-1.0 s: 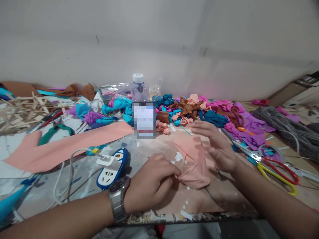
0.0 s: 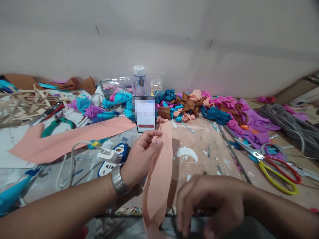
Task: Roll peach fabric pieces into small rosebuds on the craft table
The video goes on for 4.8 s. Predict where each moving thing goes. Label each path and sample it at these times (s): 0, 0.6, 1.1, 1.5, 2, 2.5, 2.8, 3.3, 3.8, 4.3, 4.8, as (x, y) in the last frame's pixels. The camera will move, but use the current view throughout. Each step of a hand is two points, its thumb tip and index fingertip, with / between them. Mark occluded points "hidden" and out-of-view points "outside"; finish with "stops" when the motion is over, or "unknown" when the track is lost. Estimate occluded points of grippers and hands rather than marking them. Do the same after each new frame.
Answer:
peach fabric strip: (159, 183) (170, 194) (168, 194) (166, 195) (161, 196) (165, 193) (164, 193) (165, 194) (163, 195) stops
left hand: (162, 138)/(161, 135) (181, 167)/(178, 157) (178, 157)/(174, 155) (177, 160)/(174, 154) (178, 162)/(175, 165) (173, 151)/(171, 155) (175, 153)/(172, 157) (180, 161)/(177, 165) stops
right hand: (190, 219)/(187, 217) (180, 160)/(176, 152) (179, 161)/(174, 157) (178, 162)/(175, 161) (179, 164)/(177, 164) (182, 162)/(180, 162) (182, 162)/(179, 161) (182, 163)/(179, 162) (182, 164)/(178, 163) stops

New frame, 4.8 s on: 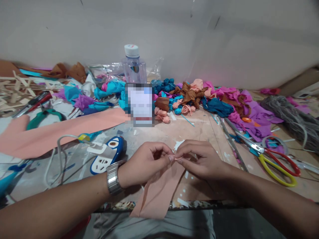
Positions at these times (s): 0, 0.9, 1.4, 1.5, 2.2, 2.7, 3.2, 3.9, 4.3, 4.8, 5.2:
peach fabric strip: (158, 191) (159, 195) (160, 194) (160, 195) (161, 189) (148, 181) (153, 185) (159, 188) (156, 190) stops
left hand: (177, 158)/(174, 161) (176, 160)/(174, 163) (177, 159)/(174, 162) (176, 160)/(174, 161) (177, 158)/(173, 165) (171, 151)/(174, 153) (175, 153)/(173, 156) (176, 152)/(175, 158) (177, 156)/(173, 159) stops
right hand: (179, 159)/(176, 159) (177, 159)/(176, 160) (177, 157)/(177, 159) (177, 157)/(177, 159) (182, 153)/(180, 152) (183, 154)/(179, 154) (181, 159)/(177, 156) (180, 153)/(178, 150) (178, 158)/(175, 152) (179, 160)/(175, 156) (180, 158)/(176, 157)

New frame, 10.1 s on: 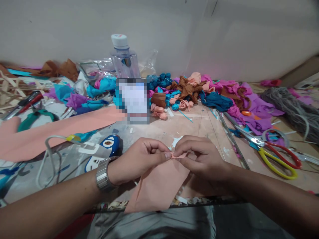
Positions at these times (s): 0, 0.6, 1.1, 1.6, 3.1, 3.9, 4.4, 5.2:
left hand: (175, 154)/(172, 159) (172, 155)/(172, 156) (169, 153)/(170, 157) (170, 154)/(172, 157) (174, 154)/(171, 157) (174, 153)/(176, 154) (176, 156)/(165, 167) (172, 156)/(174, 165)
right hand: (180, 156)/(175, 158) (172, 154)/(172, 154) (172, 153)/(172, 154) (172, 152)/(174, 158) (175, 151)/(177, 153) (176, 145)/(178, 148) (177, 152)/(175, 153) (176, 157)/(171, 157)

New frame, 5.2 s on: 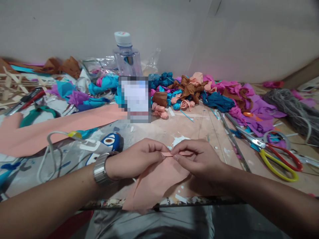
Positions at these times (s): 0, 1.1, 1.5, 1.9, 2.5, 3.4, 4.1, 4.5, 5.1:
peach fabric strip: (154, 183) (155, 188) (153, 192) (154, 192) (151, 193) (155, 191) (152, 191) (154, 185) (148, 154)
left hand: (173, 155)/(174, 163) (173, 154)/(169, 161) (174, 157)/(169, 164) (174, 157)/(168, 165) (173, 157)/(169, 163) (173, 158)/(169, 167) (171, 156)/(169, 163) (165, 174)/(177, 160) (152, 156)/(168, 141)
right hand: (177, 156)/(171, 156) (174, 153)/(173, 154) (174, 155)/(173, 159) (174, 155)/(172, 158) (173, 156)/(174, 160) (176, 156)/(176, 160) (175, 155)/(174, 156) (178, 143)/(180, 145) (198, 113)/(199, 114)

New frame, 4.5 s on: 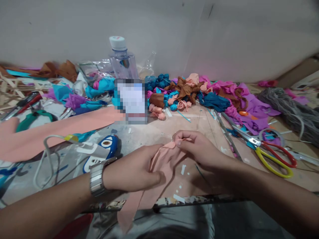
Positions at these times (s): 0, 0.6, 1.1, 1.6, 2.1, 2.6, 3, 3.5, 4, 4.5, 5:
peach fabric strip: (152, 186) (145, 155) (105, 122) (117, 128) (126, 131) (121, 133) (118, 132) (119, 132) (117, 132) stops
left hand: (163, 174)/(174, 161) (148, 157)/(164, 142) (46, 104)/(71, 112) unknown
right hand: (175, 143)/(177, 145) (193, 113)/(195, 115) (196, 112)/(195, 113) (186, 120)/(185, 123) (177, 137)/(178, 140) (174, 141)/(176, 143) (175, 140)/(178, 144) (178, 136)/(180, 139) (181, 132)/(183, 135) (182, 130)/(184, 133) (173, 142)/(173, 141)

